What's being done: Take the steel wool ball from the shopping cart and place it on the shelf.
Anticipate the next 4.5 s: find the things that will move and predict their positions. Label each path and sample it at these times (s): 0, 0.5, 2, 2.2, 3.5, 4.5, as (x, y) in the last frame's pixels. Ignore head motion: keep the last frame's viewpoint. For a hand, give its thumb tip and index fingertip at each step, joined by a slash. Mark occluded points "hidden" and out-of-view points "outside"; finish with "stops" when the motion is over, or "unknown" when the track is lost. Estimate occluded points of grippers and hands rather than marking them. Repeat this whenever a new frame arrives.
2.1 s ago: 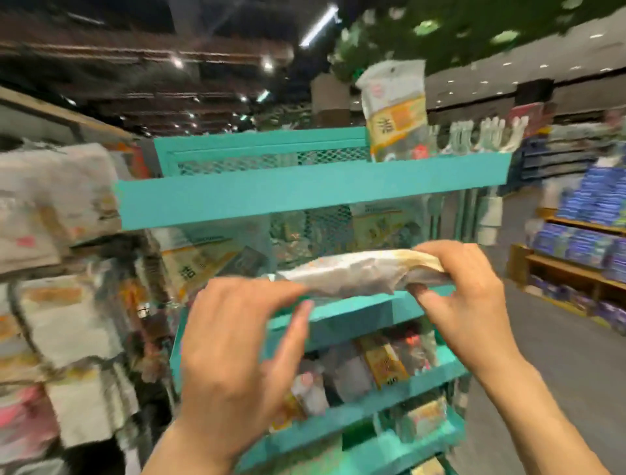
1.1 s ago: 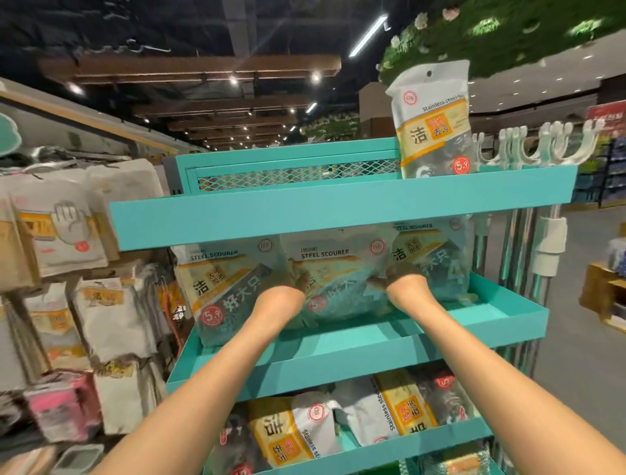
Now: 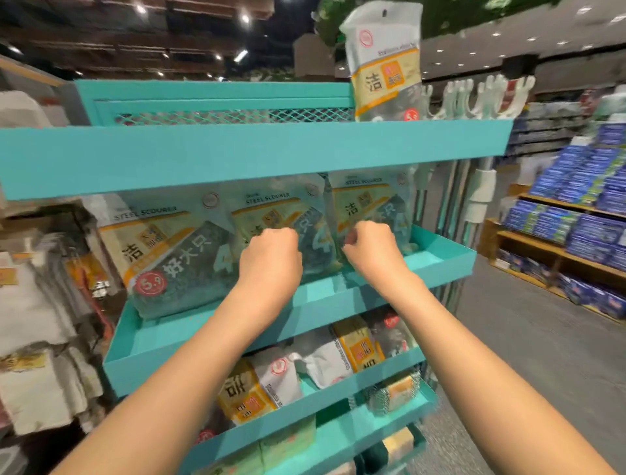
left hand: (286, 249)/(284, 257) (537, 346)/(527, 333) unknown
right hand: (354, 243)/(352, 248) (613, 379)/(607, 371) unknown

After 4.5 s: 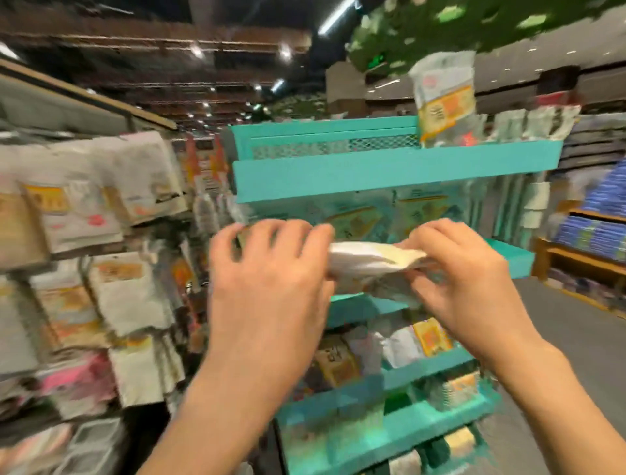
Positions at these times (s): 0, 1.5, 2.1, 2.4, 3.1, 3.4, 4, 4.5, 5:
steel scourer packet: (357, 262) (290, 255) (285, 254) stops
left hand: (327, 282)/(324, 231) (262, 246)/(252, 252) (331, 271)/(332, 266) (548, 382)/(542, 375) unknown
right hand: (411, 270)/(405, 255) (313, 264)/(329, 268) (389, 266)/(385, 264) outside unknown

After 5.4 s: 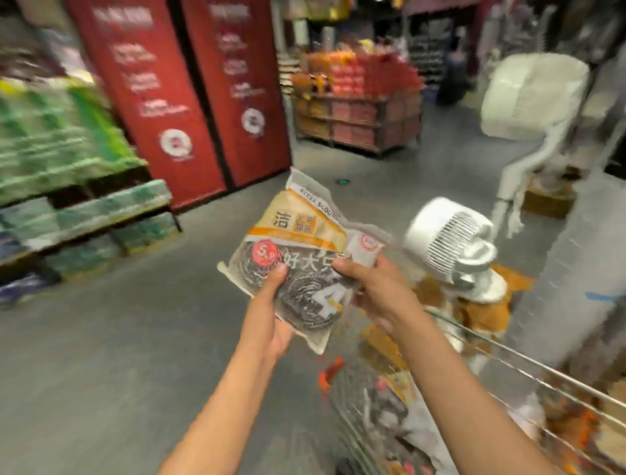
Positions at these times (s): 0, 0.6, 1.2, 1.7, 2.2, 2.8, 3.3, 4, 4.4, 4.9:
steel scourer packet: (303, 260) outside hidden hidden hidden hidden hidden hidden hidden hidden
right hand: (331, 268)/(335, 250) outside unknown

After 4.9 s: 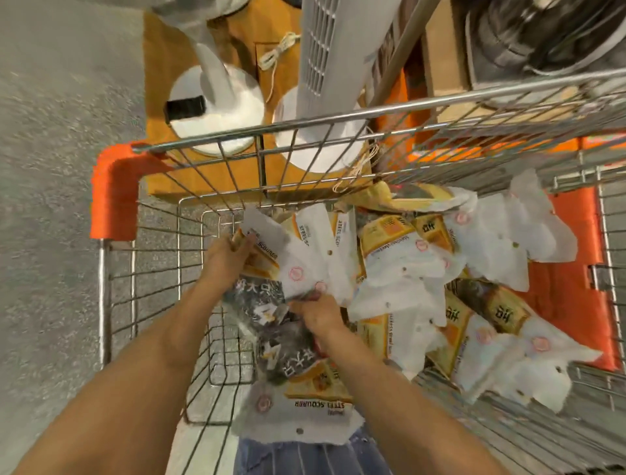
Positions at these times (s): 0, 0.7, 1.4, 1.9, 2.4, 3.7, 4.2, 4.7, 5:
steel scourer packet: (271, 274) (292, 254) hidden hidden hidden hidden hidden hidden hidden
left hand: (256, 231)/(246, 254) (280, 239)/(241, 231) unknown
right hand: (287, 306)/(294, 299) (323, 282)/(336, 285) unknown

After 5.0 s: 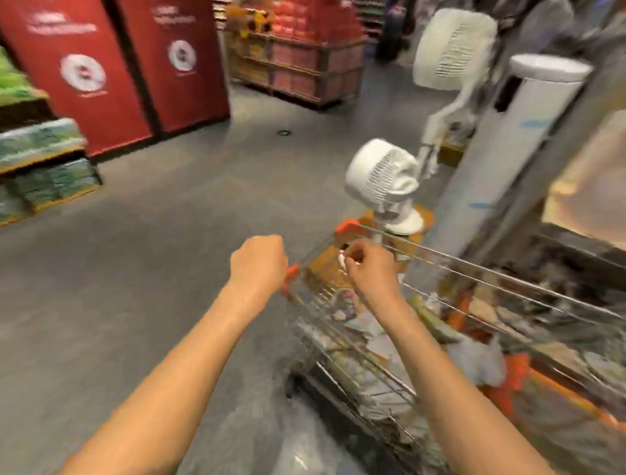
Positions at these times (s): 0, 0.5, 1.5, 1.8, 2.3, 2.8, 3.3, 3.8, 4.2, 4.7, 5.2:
steel scourer packet: hidden hidden (333, 330) (331, 334) (354, 307) (360, 269) (129, 282) hidden hidden hidden hidden
left hand: (279, 251)/(273, 249) (400, 249)/(398, 254) (328, 315)/(315, 325) (340, 319)/(319, 335) (353, 291)/(342, 300) (340, 240)/(329, 249) (41, 254)/(24, 265) unknown
right hand: (349, 258)/(344, 255) (476, 274)/(468, 271) (350, 339)/(353, 346) (334, 338)/(333, 350) (361, 313)/(357, 315) (367, 266)/(369, 265) (156, 266)/(143, 252) unknown

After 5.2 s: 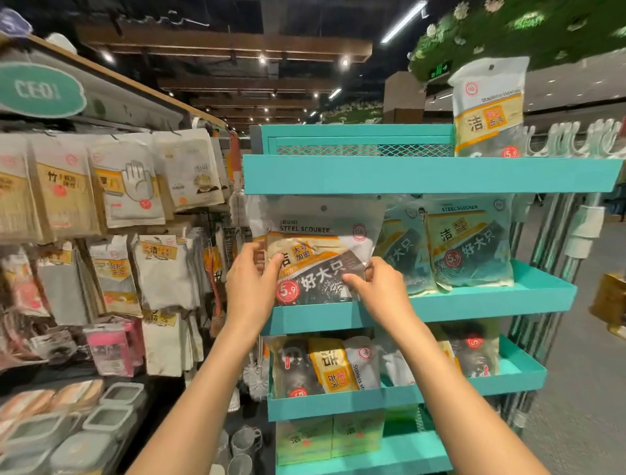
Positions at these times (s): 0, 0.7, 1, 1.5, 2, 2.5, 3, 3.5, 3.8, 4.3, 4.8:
steel scourer packet: (315, 255) (303, 254) (300, 256) hidden hidden hidden hidden hidden hidden hidden hidden
left hand: (280, 249)/(268, 239) (275, 271)/(266, 254) (413, 322)/(405, 325) unknown
right hand: (342, 272)/(356, 271) (340, 272)/(355, 263) (460, 335)/(458, 333) unknown

